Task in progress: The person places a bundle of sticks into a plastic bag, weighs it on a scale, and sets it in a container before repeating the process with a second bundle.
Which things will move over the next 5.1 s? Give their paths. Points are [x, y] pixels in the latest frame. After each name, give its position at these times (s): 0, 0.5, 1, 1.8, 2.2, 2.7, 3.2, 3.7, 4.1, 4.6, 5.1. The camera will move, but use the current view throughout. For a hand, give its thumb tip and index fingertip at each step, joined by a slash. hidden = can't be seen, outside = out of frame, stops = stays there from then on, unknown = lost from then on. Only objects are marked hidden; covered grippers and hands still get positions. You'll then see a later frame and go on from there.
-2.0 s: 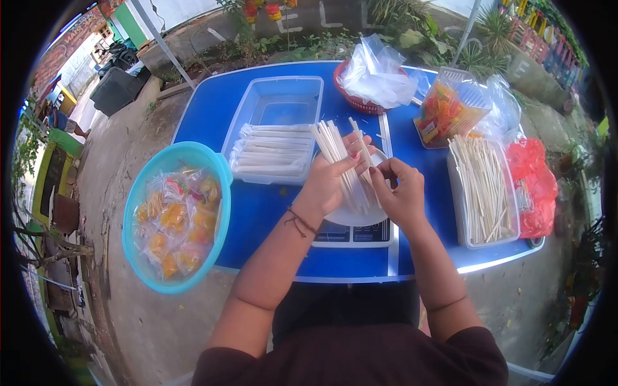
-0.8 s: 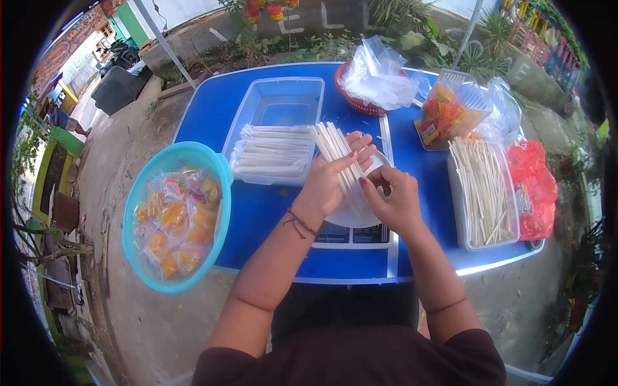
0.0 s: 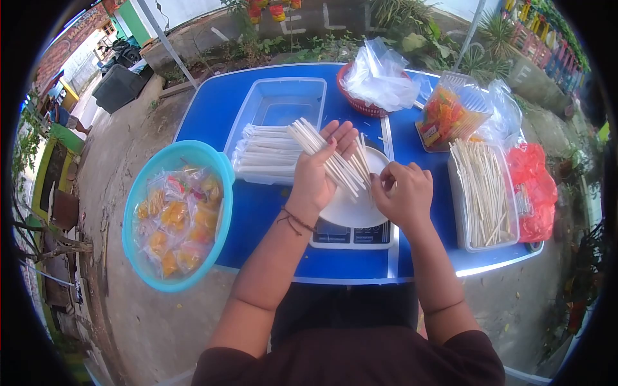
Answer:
bundle of wooden sticks: [326, 156] [334, 162] [343, 162] [345, 154] [352, 157] [356, 162] [357, 163] [356, 164] [352, 163] [343, 158] [344, 158]
left hand: [332, 139]/[337, 124] [342, 143]/[352, 130] [351, 146]/[365, 136] [354, 146]/[371, 136] [357, 152]/[363, 136] [361, 160]/[365, 145] [361, 161]/[367, 147] [364, 162]/[368, 150] [361, 159]/[363, 146] [352, 153]/[352, 139] [353, 153]/[353, 138]
right hand: [380, 179]/[387, 182] [352, 210]/[365, 197] [346, 211]/[367, 193] [351, 195]/[362, 192] [362, 179]/[378, 178] [369, 175]/[376, 171] [370, 175]/[376, 171] [372, 174]/[378, 172] [373, 172]/[379, 170] stops

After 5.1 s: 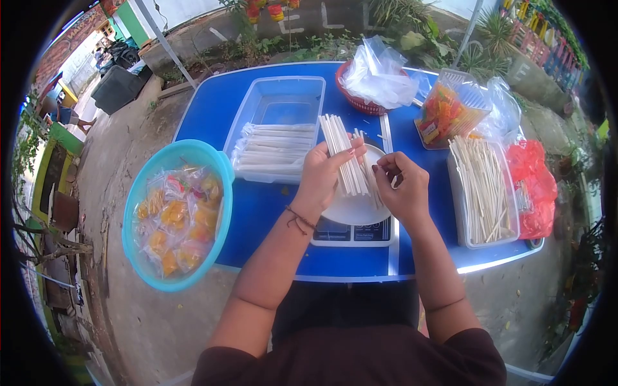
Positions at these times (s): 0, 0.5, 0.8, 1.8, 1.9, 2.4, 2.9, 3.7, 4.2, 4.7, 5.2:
bundle of wooden sticks: [344, 155] [354, 161] [353, 160] [332, 158] [330, 154] [339, 146] [357, 136] [489, 202] hidden hidden hidden
small pile of wooden sticks: [368, 169] hidden hidden [361, 162] [364, 162] [364, 162] [364, 162] [364, 162] [364, 162] [357, 171] [353, 171]
left hand: [353, 151]/[352, 136] [364, 155]/[363, 139] [363, 154]/[363, 137] [329, 139]/[342, 135] [328, 137]/[341, 134] [338, 138]/[349, 143] [361, 141]/[379, 140] [500, 199]/[492, 184] [416, 192]/[425, 163] [335, 184]/[339, 178] [340, 183]/[343, 174]
right hand: [378, 169]/[384, 166] [368, 176]/[373, 178] [368, 175]/[372, 178] [371, 177]/[381, 175] [357, 189]/[373, 180] [345, 211]/[365, 194] [369, 171]/[367, 160] [512, 198]/[517, 186] [435, 182]/[438, 163] [374, 167]/[378, 163] [369, 173]/[367, 161]

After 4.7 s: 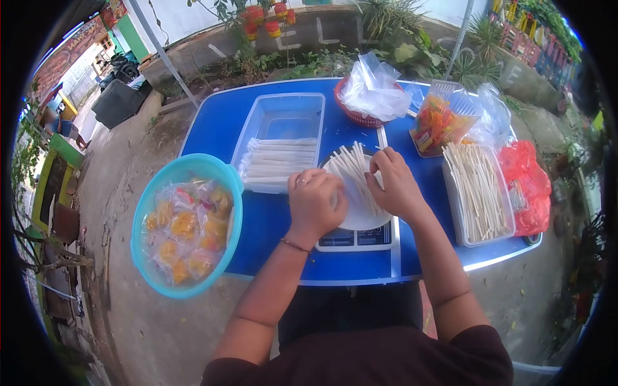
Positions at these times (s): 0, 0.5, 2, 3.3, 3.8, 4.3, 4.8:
clear plastic bag: hidden hidden [352, 208] [340, 197] [335, 200] [339, 200] [343, 212]
pair of wooden chopsticks: hidden hidden hidden hidden [360, 177] [355, 172] [382, 155]
left hand: [338, 193]/[341, 187] [343, 192]/[345, 183] [362, 184]/[352, 180] [337, 173]/[338, 172] [327, 171]/[333, 171] [331, 173]/[340, 171] [354, 191]/[350, 182]
right hand: [373, 175]/[376, 172] [369, 181]/[366, 170] [361, 166]/[373, 145] [369, 169]/[371, 159] [363, 183]/[370, 187] [361, 181]/[365, 181] [380, 154]/[383, 159]

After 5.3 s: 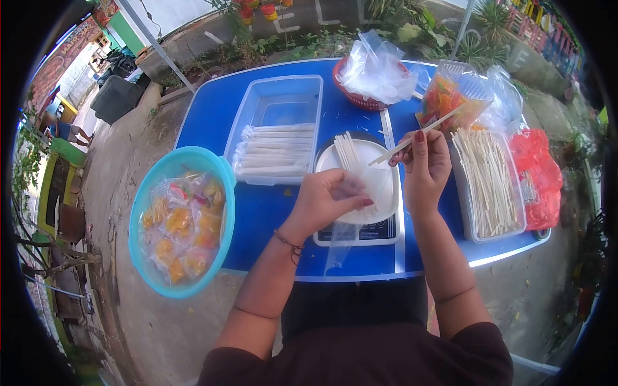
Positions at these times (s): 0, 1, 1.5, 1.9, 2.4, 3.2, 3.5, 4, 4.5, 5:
clear plastic bag: [351, 212] [336, 208] [341, 221] [346, 214] [360, 192] [364, 192] [341, 195] [329, 191] [341, 196] [335, 184]
pair of wooden chopsticks: [415, 136] [380, 144] [376, 172] [358, 226] [364, 208] [372, 205] [352, 202] [343, 199] [352, 202] [351, 191]
left hand: [368, 204]/[361, 190] [349, 172]/[353, 171] [357, 181]/[363, 175] [344, 166]/[352, 160] [358, 185]/[348, 153] [353, 188]/[365, 167] [338, 171]/[342, 160] [328, 175]/[340, 158] [343, 176]/[349, 159] [339, 169]/[343, 148]
right hand: [421, 134]/[414, 140] [373, 157]/[379, 164] [382, 145]/[384, 120] [362, 167]/[362, 149] [380, 152]/[373, 141] [374, 153]/[383, 124] [366, 164]/[375, 161] [367, 168]/[376, 171] [358, 173]/[362, 169] [362, 161]/[371, 160]

